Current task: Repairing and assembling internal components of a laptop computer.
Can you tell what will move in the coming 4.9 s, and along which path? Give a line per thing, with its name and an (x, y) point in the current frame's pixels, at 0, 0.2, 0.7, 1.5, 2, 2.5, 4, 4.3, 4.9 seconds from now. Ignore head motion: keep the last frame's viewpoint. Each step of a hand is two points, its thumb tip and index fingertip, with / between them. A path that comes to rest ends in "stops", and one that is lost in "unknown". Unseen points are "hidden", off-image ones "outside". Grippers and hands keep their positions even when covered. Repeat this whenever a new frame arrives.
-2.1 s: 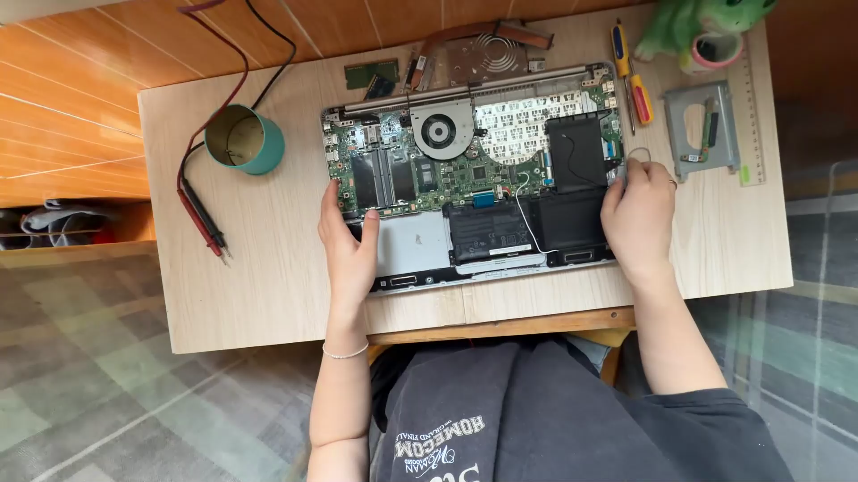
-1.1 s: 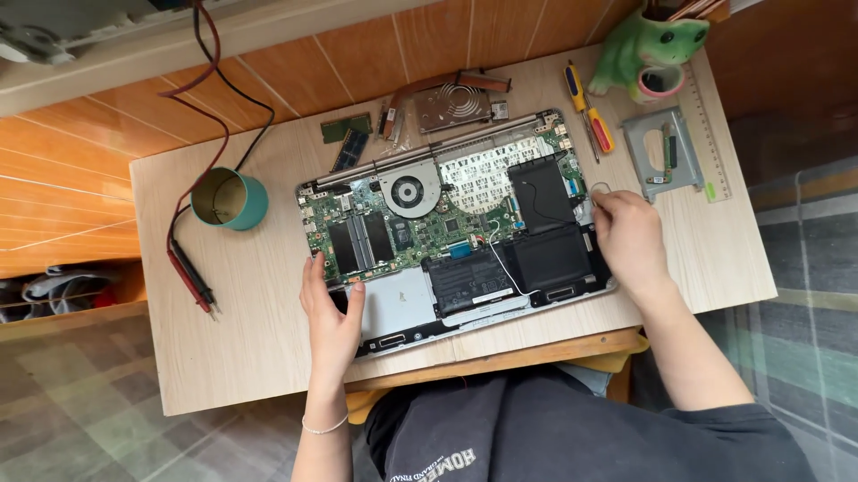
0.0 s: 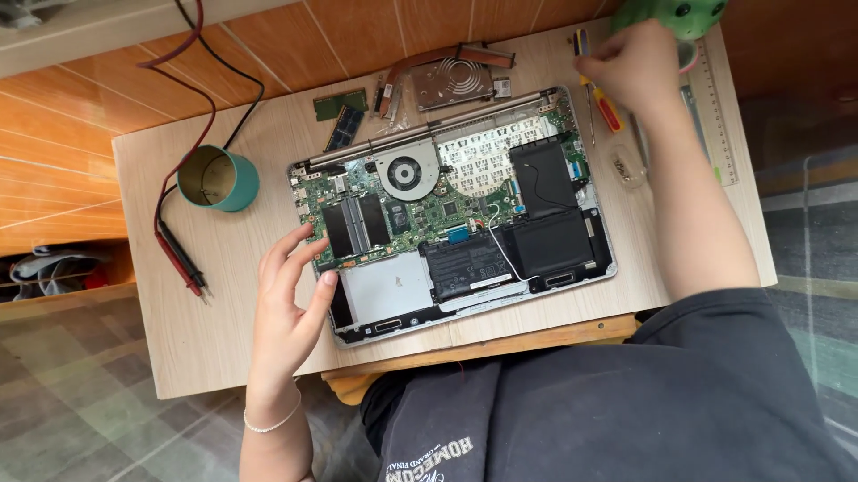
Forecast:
yellow and blue screwdriver: (583, 70) (584, 108) (558, 131) (496, 275) (483, 308) (475, 309) (487, 241) (489, 241) (488, 234)
opened laptop: (452, 217) (452, 217) (452, 217) (452, 217) (453, 212) (455, 211) (456, 195) stops
left hand: (333, 275)/(324, 244) (376, 268)/(377, 241) outside (515, 274)/(527, 230) (472, 326)/(474, 319) (461, 327)/(459, 324) (489, 253)/(489, 238) (492, 256)/(493, 241) (490, 249)/(491, 234)
right hand: (583, 66)/(603, 61) (586, 90)/(583, 92) (561, 119)/(556, 120) (523, 286)/(523, 257) (547, 306)/(542, 272) (542, 313)/(541, 277) (559, 218)/(544, 207) (559, 221)/(545, 210) (554, 224)/(537, 208)

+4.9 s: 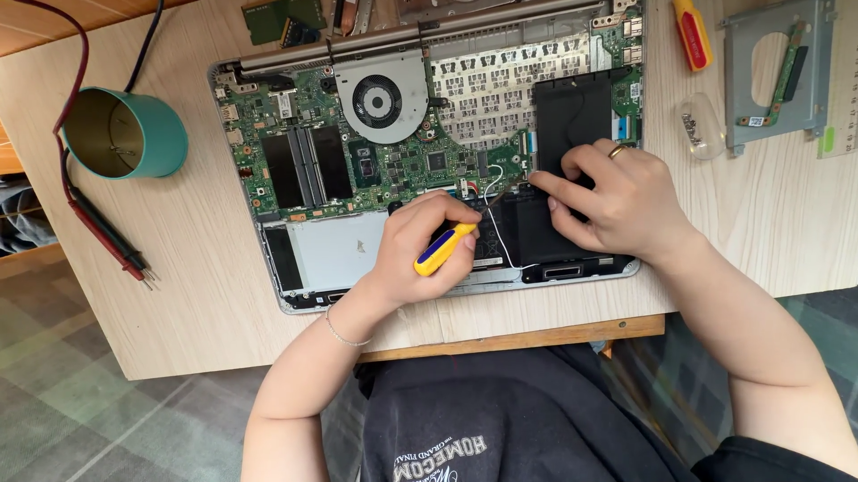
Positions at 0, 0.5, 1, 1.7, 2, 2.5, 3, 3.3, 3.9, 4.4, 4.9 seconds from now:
yellow and blue screwdriver: (461, 234) (483, 245) (481, 241) (457, 248) (457, 247) (468, 243) (465, 232) (466, 233) (465, 245) (422, 272) (465, 301)
left hand: (470, 239)/(472, 221) (496, 251)/(490, 232) (497, 238)/(490, 226) (469, 238)/(461, 232) (469, 239)/(461, 233) (480, 238)/(470, 230) (477, 228)/(472, 222) (480, 229)/(472, 226) (481, 241)/(473, 236) (441, 274)/(432, 250) (470, 306)/(488, 283)
right hand: (556, 197)/(535, 177) (571, 189)/(559, 179) (559, 192)/(544, 177) (553, 206)/(539, 180) (556, 197)/(543, 180) (554, 203)/(535, 179) (556, 203)/(537, 179) (556, 201)/(536, 180) (571, 202)/(557, 188) (553, 231)/(545, 223) (537, 292)/(530, 270)

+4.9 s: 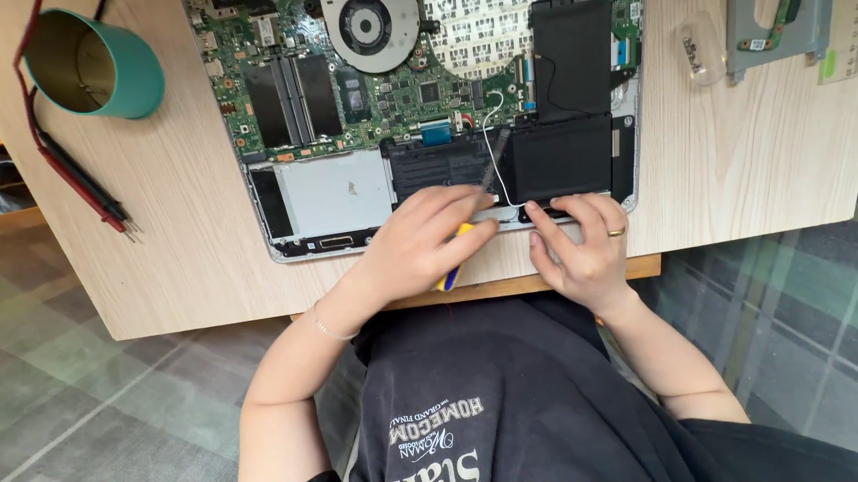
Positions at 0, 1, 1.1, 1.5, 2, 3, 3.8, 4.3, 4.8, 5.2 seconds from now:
yellow and blue screwdriver: (465, 234) (484, 208) (486, 209) (485, 213) (499, 208) (512, 182) (487, 163) (497, 173) (487, 167) (486, 170)
thin white cable: (492, 161) (508, 207) (509, 209) (443, 137) (452, 140) hidden (505, 185) stops
left hand: (470, 240)/(490, 213) (485, 207)/(493, 197) (486, 206)/(495, 198) (489, 213)/(492, 205) (504, 204)/(506, 194) (494, 186)/(505, 158) (486, 171)/(490, 149) (491, 178)/(502, 157) (484, 168)/(494, 152) (494, 170)/(494, 155)
right hand: (536, 232)/(531, 207) (517, 251)/(516, 216) (517, 251)/(514, 216) (517, 248)/(514, 216) (517, 247)/(508, 216) (515, 246)/(515, 222) (511, 239)/(510, 198) (510, 234)/(513, 198) (531, 208)/(532, 196) (523, 211)/(532, 198)

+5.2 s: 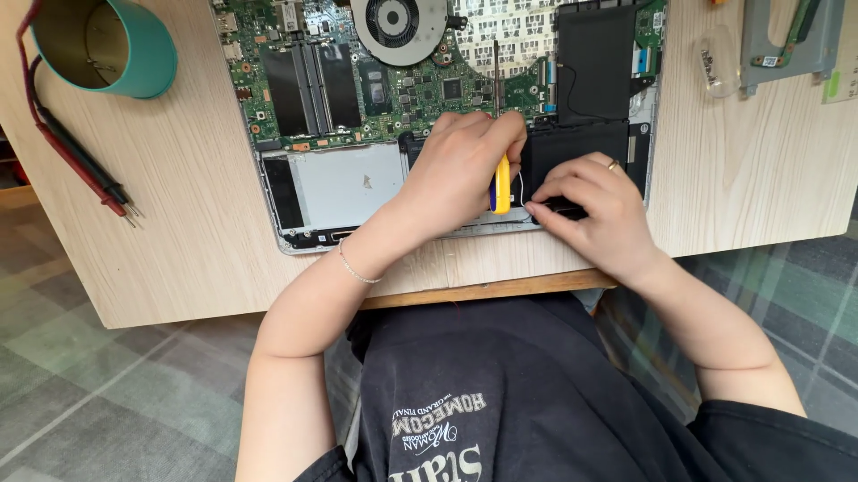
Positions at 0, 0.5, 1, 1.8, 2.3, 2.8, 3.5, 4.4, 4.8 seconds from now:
yellow and blue screwdriver: (500, 165) (502, 165) (499, 163) (506, 177) (521, 187) (503, 172) (499, 151) (497, 146) (505, 152)
thin white cable: (521, 185) (519, 188) (518, 179) (520, 191) (518, 188) (517, 186) (515, 166) (516, 174) (516, 178)
left hand: (508, 166)/(510, 150) (515, 166)/(509, 149) (504, 168)/(508, 149) (510, 175)/(517, 157) (521, 174)/(521, 165) (512, 170)/(512, 154) (496, 157)/(508, 135) (501, 150)/(509, 125) (500, 151)/(511, 135)
right hand: (533, 208)/(542, 196) (528, 208)/(528, 194) (524, 210)/(523, 198) (525, 205)/(527, 181) (525, 208)/(533, 188) (521, 208)/(524, 185) stops

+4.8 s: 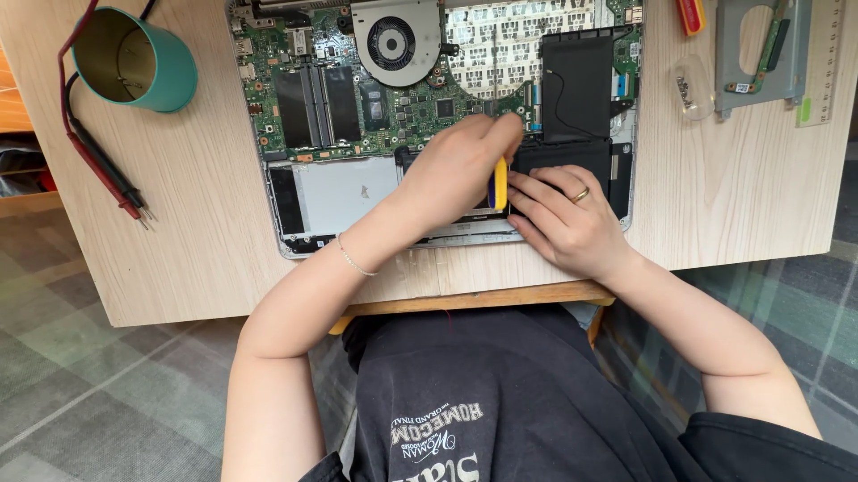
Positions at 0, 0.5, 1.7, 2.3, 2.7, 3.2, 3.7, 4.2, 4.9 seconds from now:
yellow and blue screwdriver: (499, 165) (491, 151) (490, 158) (490, 161) (488, 161) (490, 168) (491, 183) (503, 167) (496, 129)
thin white cable: (509, 190) (509, 165) (510, 176) (511, 177) (512, 178) (513, 175) (511, 189) (511, 195) (507, 186)
left hand: (494, 164)/(504, 149) (508, 153)/(491, 132) (497, 158)/(494, 140) (504, 153)/(494, 144) (508, 155)/(492, 147) (495, 167)/(496, 156) (495, 176)/(500, 160) (503, 159)/(509, 140) (488, 136)/(501, 115)

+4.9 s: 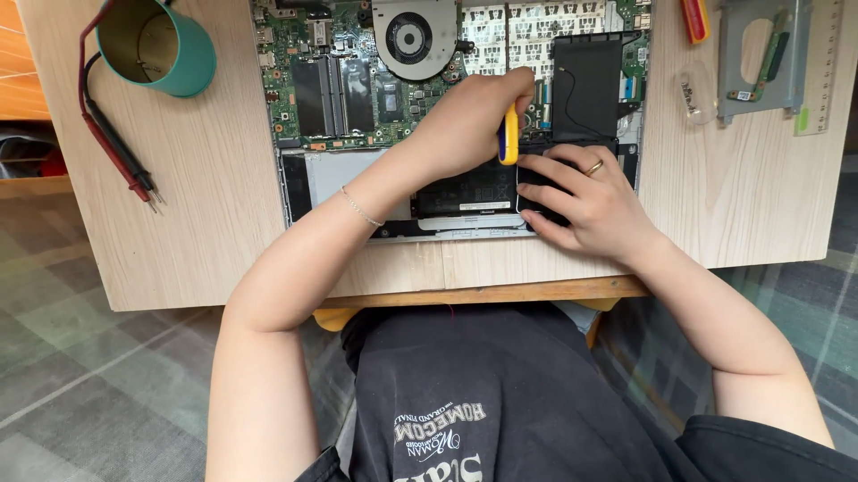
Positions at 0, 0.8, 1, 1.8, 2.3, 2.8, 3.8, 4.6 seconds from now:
yellow and blue screwdriver: (509, 118) (511, 144) (503, 136) (511, 125) (497, 125) (502, 125) (507, 120) (510, 132)
thin white cable: (517, 174) (520, 163) (520, 162) (519, 161) (520, 152) (521, 146) (520, 152) (521, 157)
left hand: (501, 126)/(515, 104) (517, 141)/(517, 132) (512, 136)/(514, 125) (509, 128)/(522, 109) (500, 129)/(506, 111) (505, 131)/(509, 109) (506, 128)/(514, 99) (519, 130)/(516, 114)

